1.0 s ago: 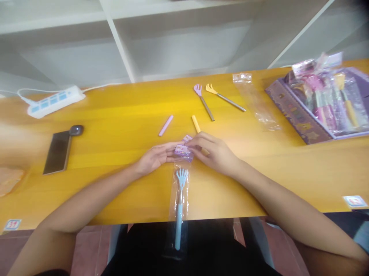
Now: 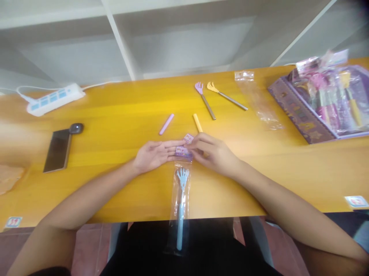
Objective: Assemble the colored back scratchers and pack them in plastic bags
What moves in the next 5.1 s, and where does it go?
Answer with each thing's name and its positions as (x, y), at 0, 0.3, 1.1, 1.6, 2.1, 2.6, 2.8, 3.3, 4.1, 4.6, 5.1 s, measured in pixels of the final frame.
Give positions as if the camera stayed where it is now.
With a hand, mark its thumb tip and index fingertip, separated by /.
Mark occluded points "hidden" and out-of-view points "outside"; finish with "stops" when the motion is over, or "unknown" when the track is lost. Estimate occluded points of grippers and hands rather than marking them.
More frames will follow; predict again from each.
blue back scratcher in clear bag: (182, 202) (181, 202) (181, 201) (180, 203) (180, 203) (179, 203) (179, 203) (180, 203) (181, 165) hidden outside
small purple label card: (182, 152) (182, 154) (183, 156) (181, 157) (179, 157) (181, 158) (181, 158) (183, 158) (162, 124) hidden outside
left hand: (162, 142)/(186, 144) (163, 143)/(187, 143) (178, 158)/(188, 139) (183, 168)/(188, 151) (184, 163)/(188, 154) (183, 164)/(184, 157) (183, 163)/(183, 158) (182, 167)/(184, 157) (174, 150)/(170, 148) (171, 145)/(175, 152) (171, 146)/(175, 152)
right hand: (192, 151)/(185, 150) (191, 154)/(183, 153) (191, 149)/(188, 148) (188, 159)/(185, 159) (188, 165)/(186, 162) (184, 163)/(176, 150) (185, 164)/(174, 149) (188, 163)/(174, 147) (186, 181)/(181, 172) (340, 60)/(340, 50) unknown

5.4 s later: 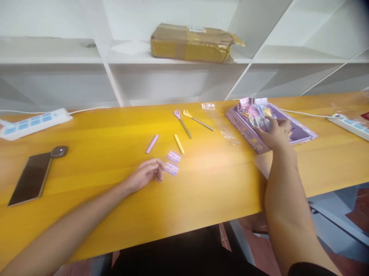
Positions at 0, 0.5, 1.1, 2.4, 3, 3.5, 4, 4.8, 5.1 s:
yellow scratcher claw with telescopic metal rod: (198, 120) (198, 120) (196, 121) (198, 149) (194, 150) (194, 150) (194, 146) (189, 150) (188, 151)
yellow handle sleeve: (179, 143) (179, 143) (179, 143) (164, 166) (165, 168) (165, 170) (164, 167) (161, 167) (161, 167)
left hand: (159, 164)/(162, 170) (161, 167)/(162, 171) (162, 170)/(162, 173) (163, 166)/(169, 169) (164, 168)/(169, 162) (165, 170)/(169, 165) (164, 168)/(167, 164) (161, 167)/(163, 164) (161, 167)/(163, 164)
right hand: (253, 128)/(264, 117) (242, 116)/(237, 115) (198, 124)/(198, 124) (197, 141)/(191, 151) (191, 147)/(189, 154) (191, 149)/(187, 156) (205, 136)/(198, 136) (204, 135)/(201, 139) (204, 136)/(200, 139)

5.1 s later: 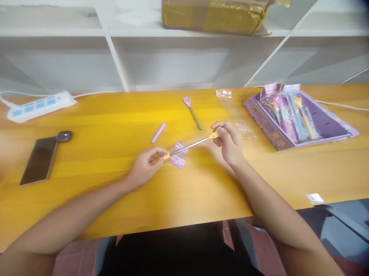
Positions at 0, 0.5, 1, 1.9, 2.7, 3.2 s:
yellow scratcher claw with telescopic metal rod: (198, 143) (198, 143) (198, 143) (184, 153) (187, 152) (186, 150)
left hand: (165, 157)/(168, 155) (164, 158)/(167, 155) (163, 158)/(166, 155) (165, 163)/(169, 159) (169, 164)/(172, 159) (170, 161)/(172, 158)
right hand: (217, 127)/(212, 130) (219, 128)/(213, 130) (219, 130)/(213, 131) (195, 147)/(189, 148) (193, 149)/(188, 145) (191, 150)/(184, 146)

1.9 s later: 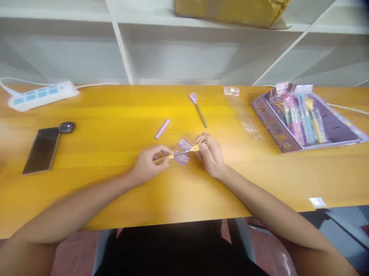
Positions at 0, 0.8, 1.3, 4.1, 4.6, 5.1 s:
yellow scratcher claw with telescopic metal rod: (189, 150) (192, 149) (191, 147) (225, 57) (191, 66) (191, 67)
yellow handle sleeve: (164, 159) (167, 159) (168, 154) (33, 70) (59, 78) (58, 76)
left hand: (168, 159)/(172, 155) (173, 161)/(176, 155) (174, 157)/(175, 154) (23, 75)/(31, 89) (57, 73)/(53, 82) (52, 85)/(60, 95)

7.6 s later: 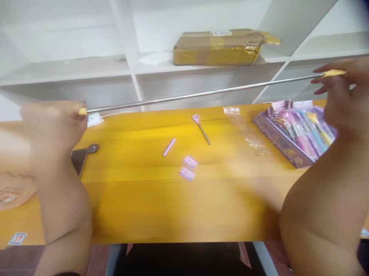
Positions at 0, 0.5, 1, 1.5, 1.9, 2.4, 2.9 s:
yellow scratcher claw with telescopic metal rod: (216, 92) (217, 92) (178, 135) (174, 137) (175, 137) (177, 134) (177, 134)
yellow handle sleeve: (82, 112) (88, 111) (147, 139) (142, 139) (143, 139) (159, 136) (158, 136)
left hand: (77, 110)/(76, 124) (83, 112)/(80, 125) (145, 135)/(147, 140) (150, 139)/(151, 145) stops

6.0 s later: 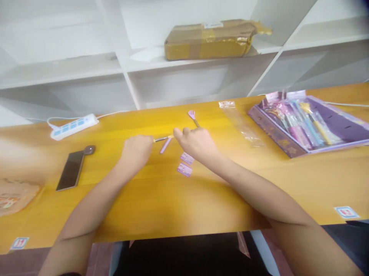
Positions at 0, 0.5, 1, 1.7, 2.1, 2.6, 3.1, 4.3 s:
yellow scratcher claw with telescopic metal rod: (168, 137) (169, 140) (170, 148) (179, 153) (178, 154) (192, 147) (186, 155) (180, 165)
yellow handle sleeve: (136, 142) (160, 158) (164, 167) hidden hidden (178, 166) hidden hidden
clear plastic bag: (240, 124) (240, 124) (247, 120) (168, 136) (141, 168) (155, 172) (139, 162) (151, 159)
left hand: (145, 144)/(146, 149) (167, 164)/(159, 166) (167, 169)/(166, 172) (177, 185)/(179, 180) (176, 178)/(176, 183) (177, 182)/(178, 186) (159, 158)/(161, 164) (165, 161)/(167, 163)
right hand: (184, 136)/(182, 139) (225, 128)/(224, 126) (249, 130)/(257, 126) (201, 145)/(201, 139) (187, 157)/(186, 153) (184, 158)/(182, 160) (193, 163)/(192, 169) (187, 168)/(191, 176)

